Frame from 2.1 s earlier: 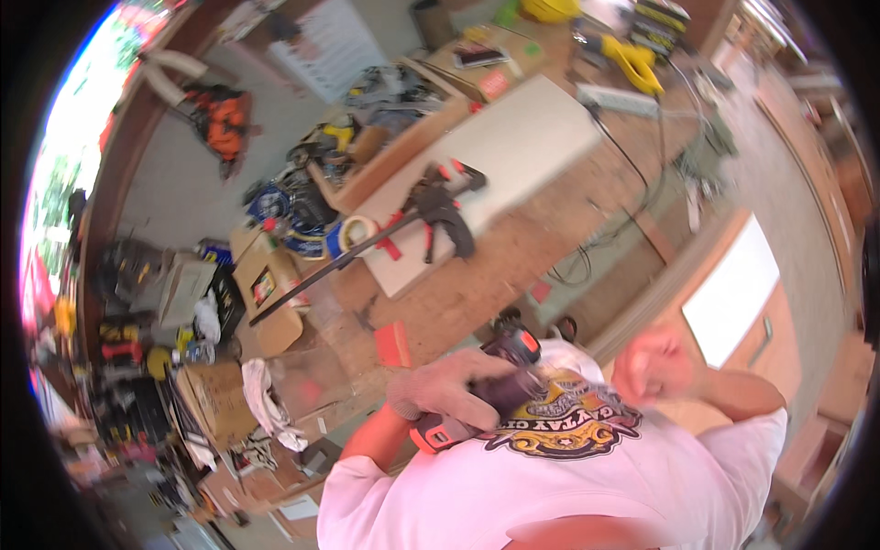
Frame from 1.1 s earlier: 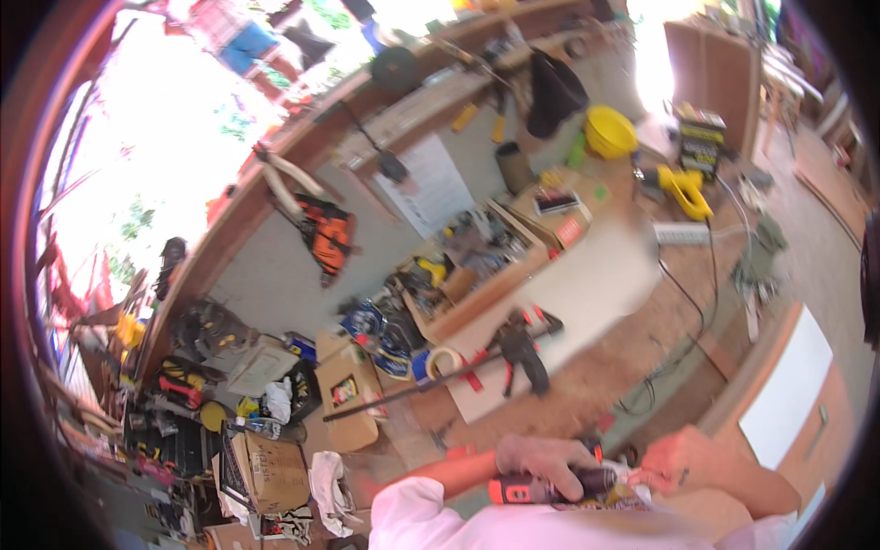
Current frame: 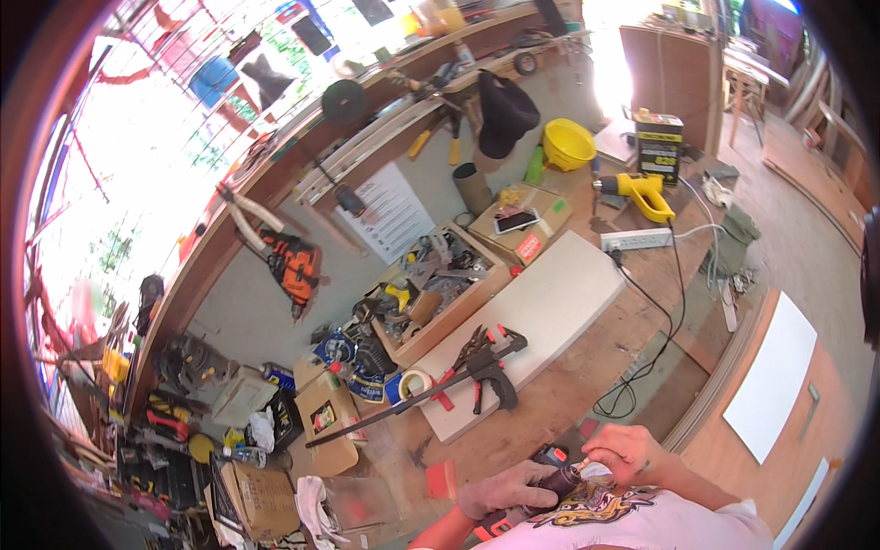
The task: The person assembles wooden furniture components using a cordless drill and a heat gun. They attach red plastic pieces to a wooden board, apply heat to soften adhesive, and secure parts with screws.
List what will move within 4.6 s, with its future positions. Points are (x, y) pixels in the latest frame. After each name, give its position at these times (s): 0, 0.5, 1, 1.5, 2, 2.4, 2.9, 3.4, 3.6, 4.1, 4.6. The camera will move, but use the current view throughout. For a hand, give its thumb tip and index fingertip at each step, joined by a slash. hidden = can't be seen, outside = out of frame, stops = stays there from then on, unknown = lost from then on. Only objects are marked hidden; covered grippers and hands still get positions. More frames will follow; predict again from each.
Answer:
orange and black cordless drill: (529, 500) (539, 510) (547, 531) (544, 543) (518, 531) (516, 525) (490, 541) outside outside outside (492, 526)
left hand: (551, 501)/(561, 499) (572, 508)/(579, 502) (581, 520)/(579, 507) (563, 526)/(562, 515) (545, 520)/(548, 517) (545, 515)/(548, 512) (487, 524)/(506, 502) outside/(466, 539) outside/(461, 543) outside/(447, 521) (491, 543)/(507, 514)
right hand: (588, 461)/(589, 456) (617, 473)/(625, 462) (625, 470)/(643, 452) (582, 437)/(605, 433) (598, 416)/(620, 430) (611, 408)/(625, 437) (479, 401)/(473, 407) (177, 519)/(195, 505) (356, 529)/(378, 514) (412, 488)/(408, 485) (475, 514)/(467, 500)

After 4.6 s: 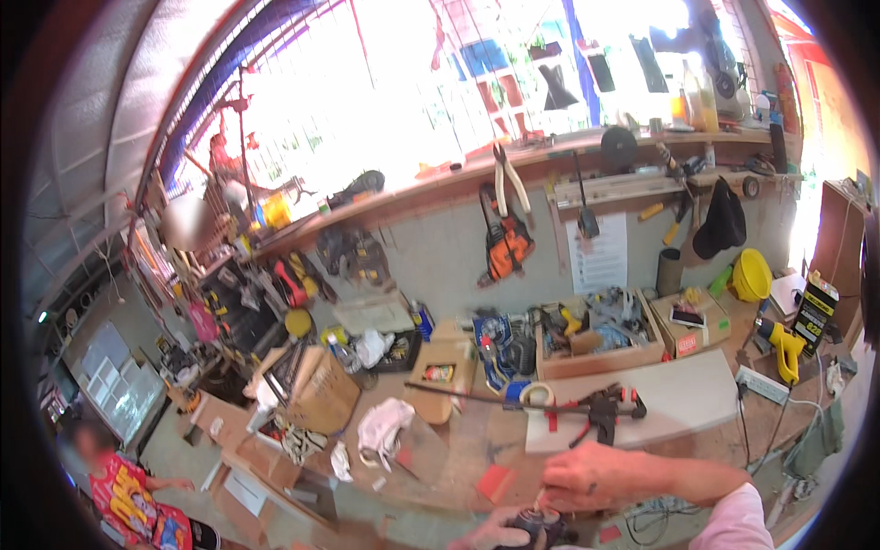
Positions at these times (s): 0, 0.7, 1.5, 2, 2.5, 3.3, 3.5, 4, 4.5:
orange and black cordless drill: (536, 529) (552, 504) (642, 531) (625, 525) outside (620, 463) (609, 464) (614, 470) (623, 473)
left hand: (529, 541)/(552, 529) (545, 439)/(559, 452) (643, 436)/(659, 439) (661, 464)/(651, 464) (728, 475)/(721, 491) (684, 435)/(684, 441) (668, 446)/(669, 450) (662, 460)/(660, 461) (671, 471)/(666, 471)
right hand: (550, 504)/(553, 489) (582, 524)/(574, 501) (603, 548)/(616, 534) outside/(646, 526) outside (579, 474)/(638, 461) (599, 499)/(617, 468) (671, 453)/(678, 453) (676, 472)/(681, 482)

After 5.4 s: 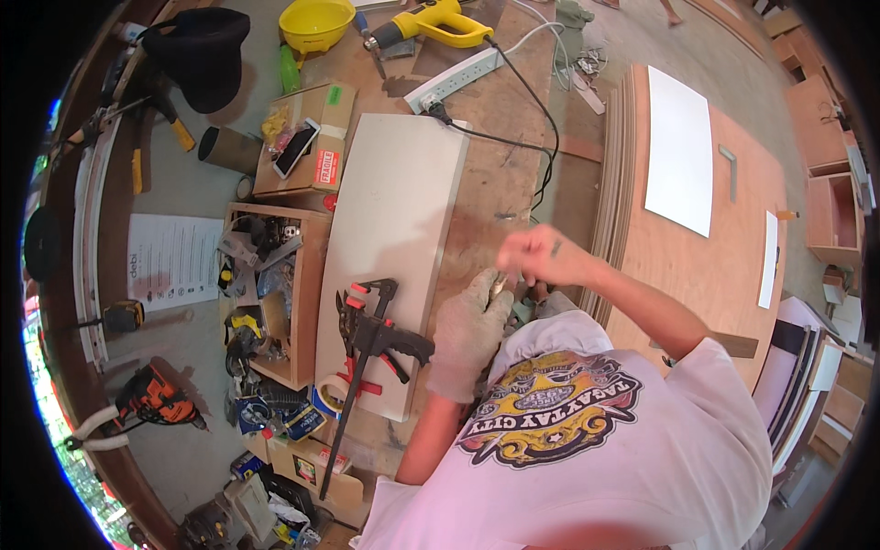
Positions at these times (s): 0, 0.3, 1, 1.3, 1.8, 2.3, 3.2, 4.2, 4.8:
orange and black cordless drill: (492, 360) (465, 388) (482, 370) (488, 372) (538, 293) (614, 314) (469, 252) (449, 274) (447, 276)
left hand: (509, 291)/(504, 288) (503, 284)/(496, 279) (429, 246)/(441, 253) (411, 255)/(427, 261) (407, 252)/(425, 262) (466, 293)/(467, 285) (406, 340)/(410, 332) (400, 330)/(408, 328) (368, 365)/(351, 356)
right hand: (498, 257)/(509, 275) (514, 316)/(505, 301) (499, 381)/(475, 366) (502, 386)/(478, 352) (547, 295)/(541, 282) (609, 323)/(598, 279) (494, 231)/(475, 195) (479, 246)/(470, 220) (479, 343)/(473, 334)

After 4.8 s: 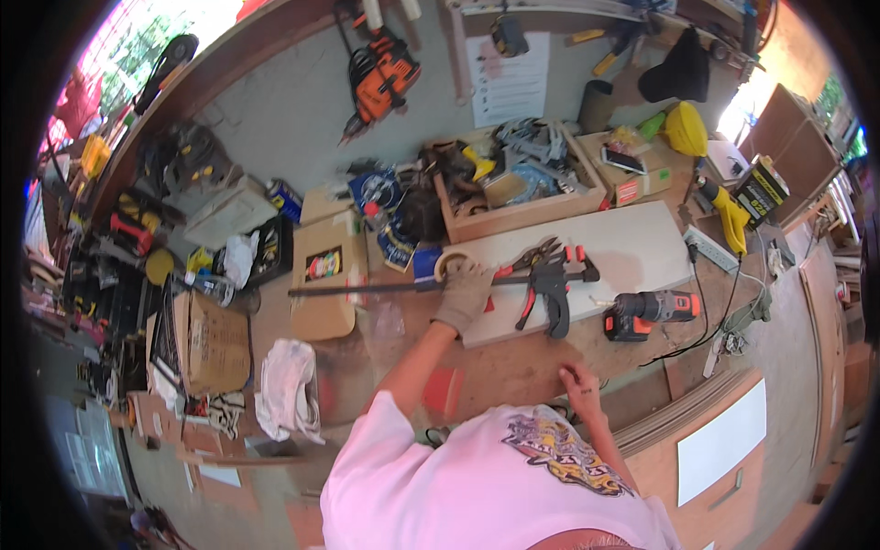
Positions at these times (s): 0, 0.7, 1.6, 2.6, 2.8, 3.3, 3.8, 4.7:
black and red bar clamp: (529, 279) (509, 207) (493, 192) stops
red-handled tin snips: (523, 263) (523, 263) (544, 290) (602, 386) (593, 384) (581, 375) (581, 372) (593, 369)
left hand: (490, 291)/(490, 272) (474, 231)/(466, 217) (525, 296)/(525, 286) (578, 306)/(588, 275) (576, 308)/(584, 291) (582, 307)/(580, 299) (579, 312)/(576, 301) (585, 293)/(588, 299)
right hand: (563, 374)/(564, 366) (562, 370)/(561, 365) (571, 353)/(562, 340) (586, 432)/(583, 405) (582, 433)/(572, 414) (566, 424)/(560, 408) (563, 416)/(567, 405) (590, 417)/(572, 384)

